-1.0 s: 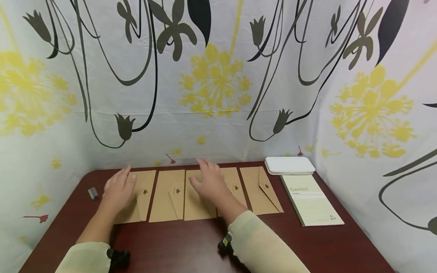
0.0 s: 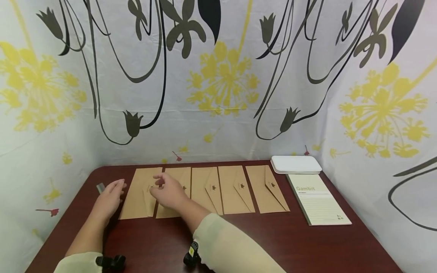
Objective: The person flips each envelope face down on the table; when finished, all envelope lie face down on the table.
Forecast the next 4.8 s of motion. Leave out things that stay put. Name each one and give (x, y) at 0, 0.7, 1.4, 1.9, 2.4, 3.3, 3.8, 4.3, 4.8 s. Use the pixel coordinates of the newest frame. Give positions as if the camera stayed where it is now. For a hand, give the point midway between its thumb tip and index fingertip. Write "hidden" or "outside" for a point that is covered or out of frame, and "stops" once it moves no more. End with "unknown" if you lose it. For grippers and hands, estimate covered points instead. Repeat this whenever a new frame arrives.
left hand: (125, 179) (129, 179) (141, 183) (141, 183) (147, 183) (145, 180) (132, 179) (125, 187) (129, 185)
right hand: (154, 183) (155, 185) (165, 182) (167, 181) (159, 178) (145, 179) (147, 186) (153, 185) (159, 182)

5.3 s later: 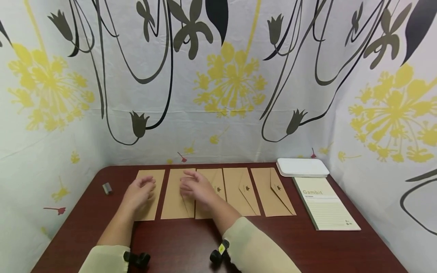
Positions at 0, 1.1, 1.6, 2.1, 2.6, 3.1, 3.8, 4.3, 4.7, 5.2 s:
left hand: (157, 179) (171, 182) (174, 184) (179, 186) (187, 183) (187, 180) (181, 177) (173, 177) (166, 181) (167, 185)
right hand: (186, 175) (202, 177) (202, 178) (199, 179) (190, 182) (186, 183) (182, 186) (189, 184) (193, 182) (195, 180)

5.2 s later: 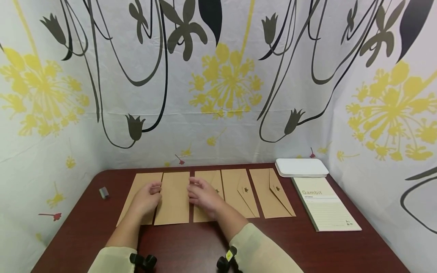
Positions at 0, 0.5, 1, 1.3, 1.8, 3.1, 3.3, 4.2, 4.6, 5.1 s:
left hand: (164, 188) (171, 183) (195, 180) (202, 179) (203, 183) (202, 185) (204, 186) (217, 186) stops
right hand: (192, 182) (200, 176) (224, 172) (232, 172) (232, 176) (230, 180) (228, 181) (219, 181) stops

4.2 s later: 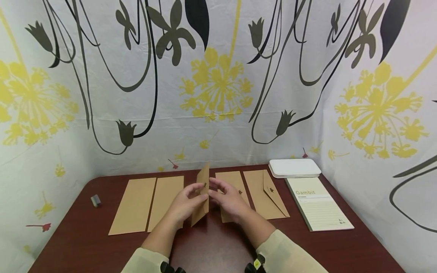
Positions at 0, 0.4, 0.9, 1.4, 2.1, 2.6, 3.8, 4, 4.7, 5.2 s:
left hand: (210, 189) (212, 187) (211, 187) (202, 183) (192, 186) (190, 191) (230, 185) (233, 186) (227, 191) (226, 190)
right hand: (212, 184) (211, 184) (210, 184) (210, 188) (220, 184) (221, 183) (256, 177) (259, 177) (259, 178) (257, 180)

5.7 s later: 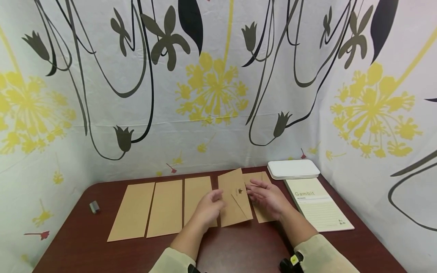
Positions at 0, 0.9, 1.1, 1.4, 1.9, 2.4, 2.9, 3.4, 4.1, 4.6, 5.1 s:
left hand: (228, 196) (243, 196) (245, 196) (244, 196) (238, 192) (229, 192) (224, 193) (223, 195) (232, 196) (250, 199) (262, 197)
right hand: (255, 184) (243, 187) (241, 187) (241, 187) (239, 190) (247, 187) (252, 183) (253, 182) (262, 178) (283, 179) (291, 179)

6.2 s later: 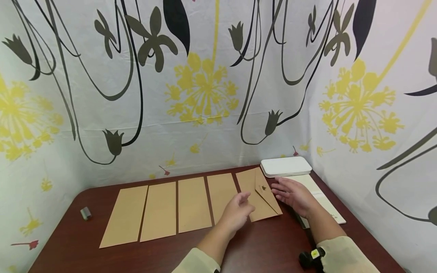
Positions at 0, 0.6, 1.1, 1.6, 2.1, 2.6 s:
right hand: (281, 178) (271, 180) (262, 183) (259, 186) (268, 183) (276, 179)

